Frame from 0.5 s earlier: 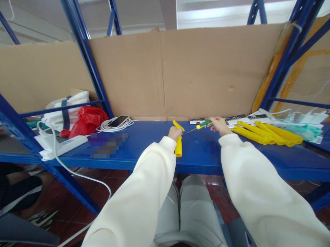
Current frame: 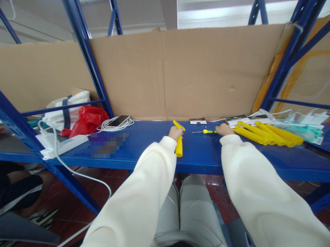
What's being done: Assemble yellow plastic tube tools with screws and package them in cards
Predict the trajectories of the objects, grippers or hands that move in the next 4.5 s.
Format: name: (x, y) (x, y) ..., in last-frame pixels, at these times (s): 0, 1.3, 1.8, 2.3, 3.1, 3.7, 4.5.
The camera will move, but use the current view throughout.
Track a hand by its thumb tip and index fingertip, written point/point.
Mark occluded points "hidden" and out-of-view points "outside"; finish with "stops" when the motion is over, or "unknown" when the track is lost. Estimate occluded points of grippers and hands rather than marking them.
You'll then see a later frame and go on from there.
yellow T-shaped plastic tool: (179, 139) (181, 140) (181, 139) (183, 139) (183, 137) stops
left hand: (183, 130)/(185, 130) (186, 136)/(187, 127) (185, 136)/(188, 128) (186, 135)/(191, 128) (186, 134)/(193, 130) (187, 133)/(193, 128) (187, 136)/(196, 129)
right hand: (217, 128)/(218, 128) (206, 128)/(205, 127) (202, 128)/(203, 125) (202, 128)/(202, 126) (192, 128)/(192, 129) (191, 127)/(190, 126) (194, 127)/(190, 126)

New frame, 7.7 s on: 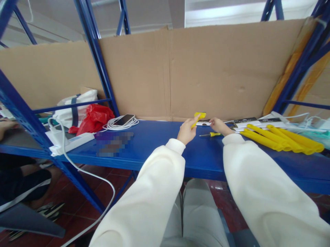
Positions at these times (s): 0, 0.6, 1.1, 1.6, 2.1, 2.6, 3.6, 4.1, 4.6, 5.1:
yellow T-shaped plastic tool: (195, 123) (189, 139) (189, 140) (189, 141) (190, 140) (188, 139) (188, 138) (187, 137) stops
green and yellow screwdriver: (214, 134) (214, 134) (214, 134) (214, 134) (214, 134) (214, 134) (214, 134) (214, 133) (210, 132) (209, 126)
left hand: (194, 126)/(200, 114) (196, 134)/(195, 124) (197, 135)/(194, 125) (197, 136)/(196, 126) (198, 136)/(198, 127) (197, 133)/(194, 123) (196, 133)/(192, 122) (194, 131)/(188, 121) (193, 131)/(187, 121) (191, 130)/(184, 121)
right hand: (211, 126)/(207, 123) (195, 126)/(196, 123) (192, 126)/(196, 124) (193, 127)/(195, 126) (195, 127)/(199, 127) (192, 123)/(195, 127) (208, 124)/(209, 125) (218, 133)/(214, 129) (214, 134)/(215, 131) (208, 117)/(214, 122)

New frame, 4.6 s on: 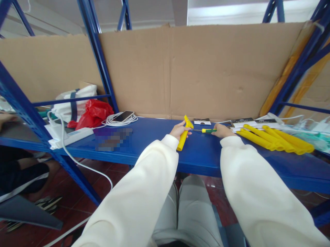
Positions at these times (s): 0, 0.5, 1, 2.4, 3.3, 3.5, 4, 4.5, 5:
green and yellow screwdriver: (207, 130) (205, 123) (204, 123) (206, 117) (206, 117) (205, 116) (202, 116) stops
right hand: (211, 133)/(213, 130) (206, 116)/(212, 121) (207, 113)/(211, 118) (214, 106)/(216, 115) (213, 107)/(216, 115) (212, 108)/(215, 114) (210, 108)/(213, 114) (211, 109)/(210, 112) (209, 109)/(212, 115)

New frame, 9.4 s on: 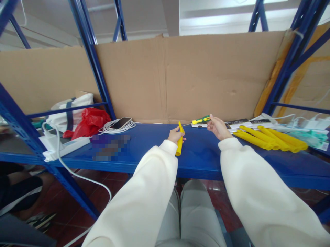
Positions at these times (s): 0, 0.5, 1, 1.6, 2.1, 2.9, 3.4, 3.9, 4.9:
green and yellow screwdriver: (198, 121) (198, 122) (199, 121) (199, 123) (199, 124) (205, 124) (210, 132) stops
right hand: (207, 111)/(210, 119) (207, 112)/(209, 119) (205, 113)/(208, 119) (205, 112)/(208, 121) (204, 114)/(205, 122) (210, 115)/(210, 121) (217, 127)/(216, 131) (211, 127)/(213, 125) (200, 122)/(205, 116)

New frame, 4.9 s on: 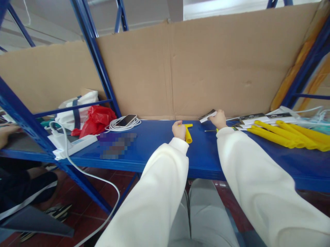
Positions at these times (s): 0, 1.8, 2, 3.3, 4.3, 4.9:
yellow T-shaped plastic tool: (188, 134) (180, 124) (189, 126) (202, 138) (194, 136) (193, 137)
black and white packaging card: (208, 116) (192, 122) (192, 123) (196, 123) (197, 122) (194, 125)
left hand: (182, 126)/(182, 120) (185, 119)/(183, 117) (188, 118)/(188, 117) (188, 125)/(182, 121) (191, 122)/(189, 120) (186, 126)/(185, 124)
right hand: (209, 117)/(214, 111) (194, 119)/(199, 121) (194, 121)/(198, 122) (200, 122)/(199, 119) (200, 121)/(201, 119) (198, 130)/(195, 121)

